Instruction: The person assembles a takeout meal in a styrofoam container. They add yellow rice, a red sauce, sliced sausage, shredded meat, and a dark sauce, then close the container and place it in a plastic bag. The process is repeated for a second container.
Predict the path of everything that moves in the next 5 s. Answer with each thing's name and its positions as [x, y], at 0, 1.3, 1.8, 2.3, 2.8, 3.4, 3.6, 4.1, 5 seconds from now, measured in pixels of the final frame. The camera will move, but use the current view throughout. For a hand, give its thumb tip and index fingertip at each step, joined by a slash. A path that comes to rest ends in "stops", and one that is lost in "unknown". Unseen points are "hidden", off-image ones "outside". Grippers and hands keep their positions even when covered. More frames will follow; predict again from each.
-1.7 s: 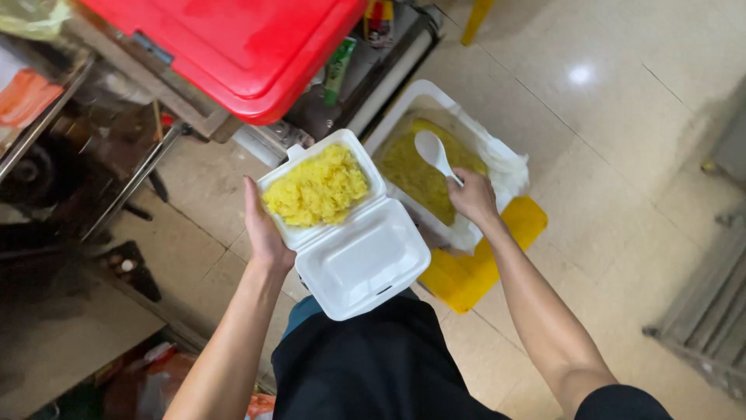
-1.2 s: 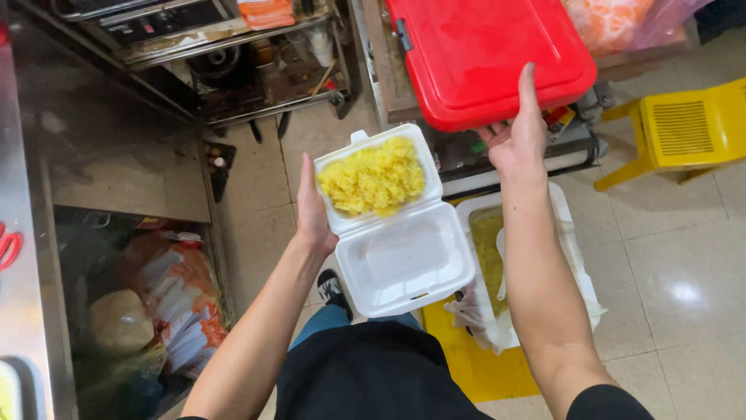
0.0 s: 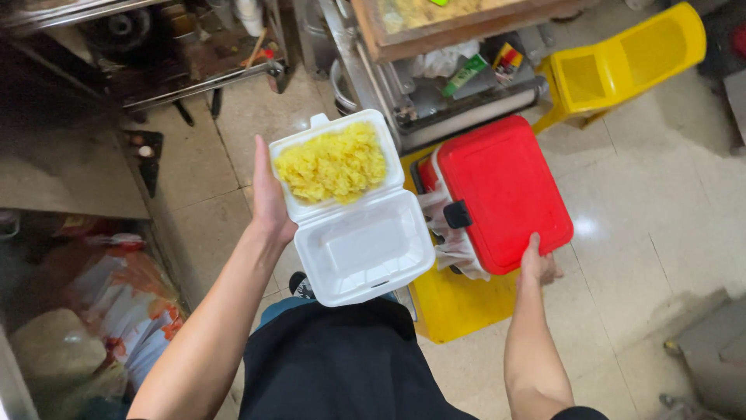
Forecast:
white styrofoam clamshell container: [351, 208] outside outside outside outside outside outside outside outside
left hand: [257, 140]/[328, 138] outside outside outside outside outside outside outside outside
right hand: [535, 229]/[547, 242] outside outside outside outside outside outside outside outside

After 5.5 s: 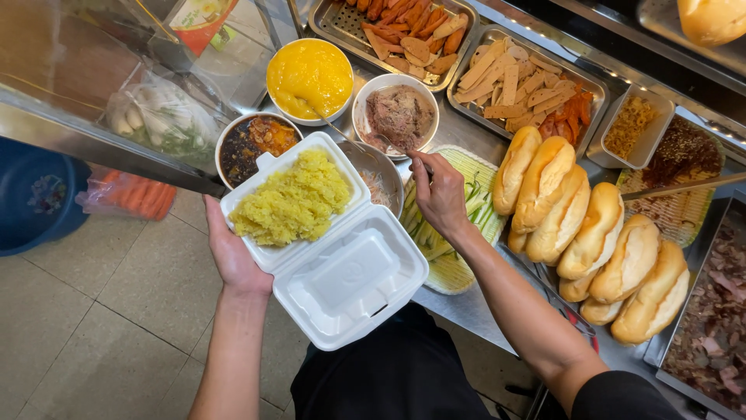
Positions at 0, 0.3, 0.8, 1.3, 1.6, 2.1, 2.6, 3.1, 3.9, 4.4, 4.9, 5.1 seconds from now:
white styrofoam clamshell container: [323, 238] [319, 238] [333, 208] [379, 196] [377, 210] [380, 225] [376, 239] [330, 248] [510, 407] outside outside outside
long metal spoon: [402, 146] [410, 148] [421, 134] [369, 224] [404, 204] [367, 216] [402, 219] [408, 146] [440, 204] hidden hidden hidden
left hand: [207, 194]/[259, 167] [201, 195]/[255, 166] [217, 182]/[261, 149] [255, 160]/[311, 128] [250, 179]/[311, 146] [252, 198]/[315, 158] [253, 203]/[309, 171] [211, 211]/[260, 178] [501, 289]/[542, 311] [589, 351]/[614, 365] [574, 331]/[618, 357] [568, 337]/[612, 364]
right hand: [414, 162]/[410, 153] [428, 151]/[415, 148] [456, 135]/[441, 132] [451, 225]/[436, 211] [483, 204]/[469, 192] [465, 184]/[443, 183] [498, 186]/[476, 185] [446, 135]/[439, 130] outside outside outside outside

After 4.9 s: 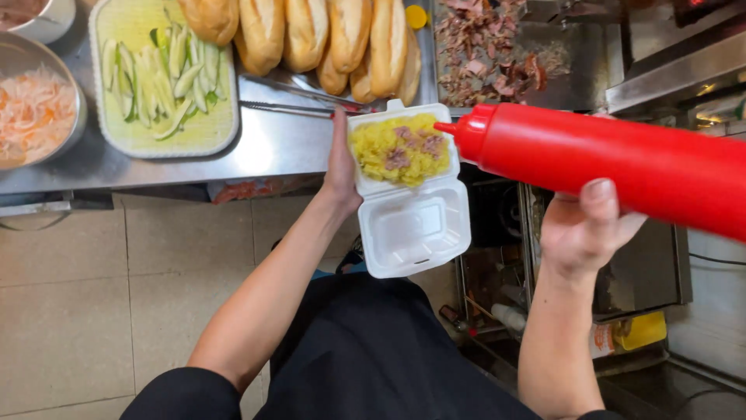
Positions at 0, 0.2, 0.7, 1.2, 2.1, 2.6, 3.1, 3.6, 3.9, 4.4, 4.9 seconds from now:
white styrofoam clamshell container: [409, 189] [403, 201] [397, 209] [397, 205] [459, 174] [459, 119] [319, 79] [227, 115] [178, 148] outside outside
red squeeze bottle: [612, 161] [491, 196] [529, 208] [588, 190] [627, 132] [617, 129] [617, 129] [617, 129] [617, 129] [617, 129] hidden
metal tongs with black grips: [289, 105] [289, 105] [289, 105] [289, 105] [289, 105] [289, 105] [289, 105] [289, 105] [289, 105] [289, 86] outside
left hand: [338, 110]/[393, 112] [338, 119]/[395, 122] [327, 123]/[386, 123] [326, 119]/[383, 118] [398, 85]/[435, 84] [344, 85]/[394, 57] [183, 125]/[227, 75] [38, 150]/[162, 146] [64, 161]/[143, 135] outside outside
right hand: [579, 186]/[611, 150] [461, 207]/[507, 170] [502, 220]/[574, 182] [554, 196]/[616, 168] [650, 129]/[620, 109] [509, 158]/[497, 141] [331, 118]/[297, 89] [285, 117]/[259, 108] [255, 127]/[254, 138] [317, 107]/[320, 81] outside

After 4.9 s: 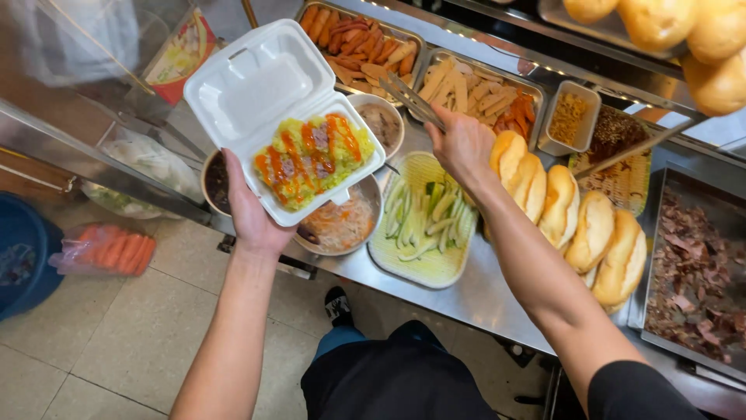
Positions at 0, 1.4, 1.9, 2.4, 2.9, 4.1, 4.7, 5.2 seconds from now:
white styrofoam clamshell container: [286, 123] [280, 100] [291, 97] [283, 106] [281, 108] [488, 274] [503, 274] [503, 274]
metal tongs with black grips: [417, 105] [403, 83] [396, 122] [392, 70] [379, 72] [639, 319] [560, 324] [634, 318]
oval sausage slice: hidden [293, 142] [304, 133] [292, 149] [287, 150] [480, 305] [486, 300] [486, 300]
oval sausage slice: hidden hidden [329, 100] [317, 124] [313, 125] [511, 307] stops
reddish sausage strips: hidden hidden hidden hidden hidden [577, 248] [492, 276] [485, 279]
left hand: [226, 151]/[266, 119] [234, 137]/[271, 114] [246, 131]/[281, 106] [232, 144]/[272, 117] [230, 146]/[268, 120] [438, 262]/[463, 264] [464, 258]/[448, 253] [475, 267]/[473, 265]
right hand: [428, 127]/[433, 106] [426, 98]/[425, 82] [438, 148]/[433, 126] [402, 83]/[402, 67] [391, 85]/[389, 70] [666, 358]/[671, 331] [590, 354]/[583, 327] [648, 356]/[655, 332]

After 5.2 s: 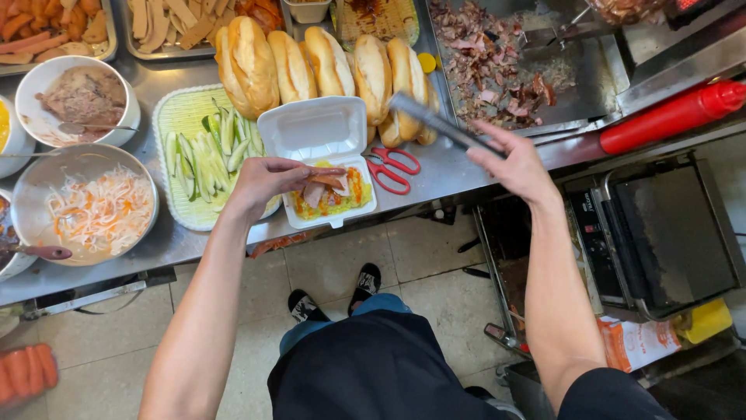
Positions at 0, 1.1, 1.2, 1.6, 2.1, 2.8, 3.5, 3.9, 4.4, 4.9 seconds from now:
white styrofoam clamshell container: [321, 161] [321, 161] [321, 161] [321, 161] [321, 161] [321, 161] [295, 152] [241, 167] [237, 138] [327, 108]
metal tongs with black grips: [449, 128] [479, 108] stops
red-handled scissors: [382, 163] [410, 239] [398, 247] [355, 235] [349, 246] [381, 182] [354, 164] [328, 181] [353, 169] [407, 163]
oval sausage slice: [312, 195] [312, 195] [312, 195] [312, 195] [312, 195] [312, 195] [296, 198] [244, 223] [245, 199] [332, 166]
oval sausage slice: [339, 186] [339, 186] [339, 186] [339, 186] [339, 186] [339, 186] [328, 175] [276, 191] [273, 162] [362, 134]
reddish sausage strips: [324, 175] [313, 164] [316, 160] [324, 183] [324, 177] [327, 177] [308, 175] [255, 191] [251, 169] [338, 138]
left hand: [304, 170]/[306, 169] [288, 160]/[293, 156] [296, 156]/[303, 151] [304, 182]/[306, 180] [311, 179]/[315, 174] [286, 192]/[298, 205] [247, 173]/[290, 157] [207, 196]/[232, 188] [192, 173]/[226, 149] [290, 133]/[310, 135]
right hand: [468, 154]/[469, 130] [410, 256]/[407, 235] [407, 254]/[388, 254] [363, 234]/[348, 246] [362, 243]/[344, 254] [374, 190]/[397, 170] [363, 162]/[368, 145] [354, 185]/[372, 151] [379, 178]/[375, 158] [479, 84]/[503, 48]

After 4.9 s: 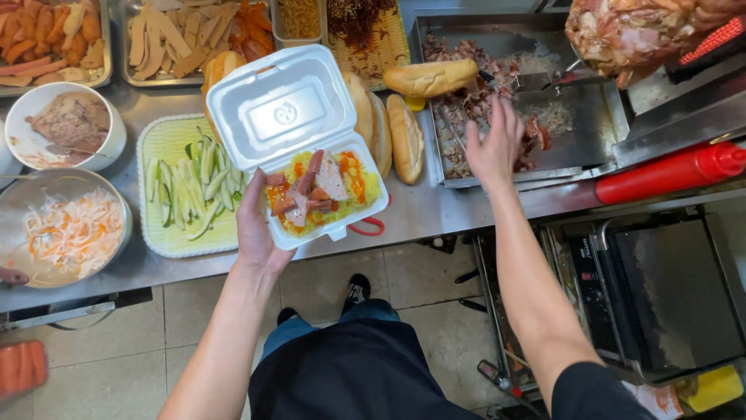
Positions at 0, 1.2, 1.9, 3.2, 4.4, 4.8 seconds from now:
white styrofoam clamshell container: [298, 149] [316, 149] [357, 133] [395, 112] [358, 120] [325, 125]
metal tongs with black grips: [457, 134] [488, 163] [478, 149] [493, 128] [436, 167] [390, 190]
oval sausage slice: [296, 209] [305, 205] [343, 187] [386, 159] [352, 174] [322, 184]
oval sausage slice: [330, 178] [344, 179] [379, 161] hidden hidden hidden
reddish sausage strips: [307, 180] [321, 178] [356, 162] [393, 145] [353, 157] [327, 165]
portion of shredded meat: hidden hidden [452, 129] [412, 112] [394, 132] [364, 142]
left hand: [258, 172]/[279, 175] [270, 166]/[299, 165] [306, 152]/[340, 144] [349, 123]/[388, 118] [311, 132]/[361, 122] [278, 139]/[328, 130]
right hand: [470, 125]/[495, 91] [492, 193]/[511, 178] [481, 178]/[494, 158] [533, 157]/[526, 123] [492, 191]/[484, 152] [461, 215]/[457, 175]

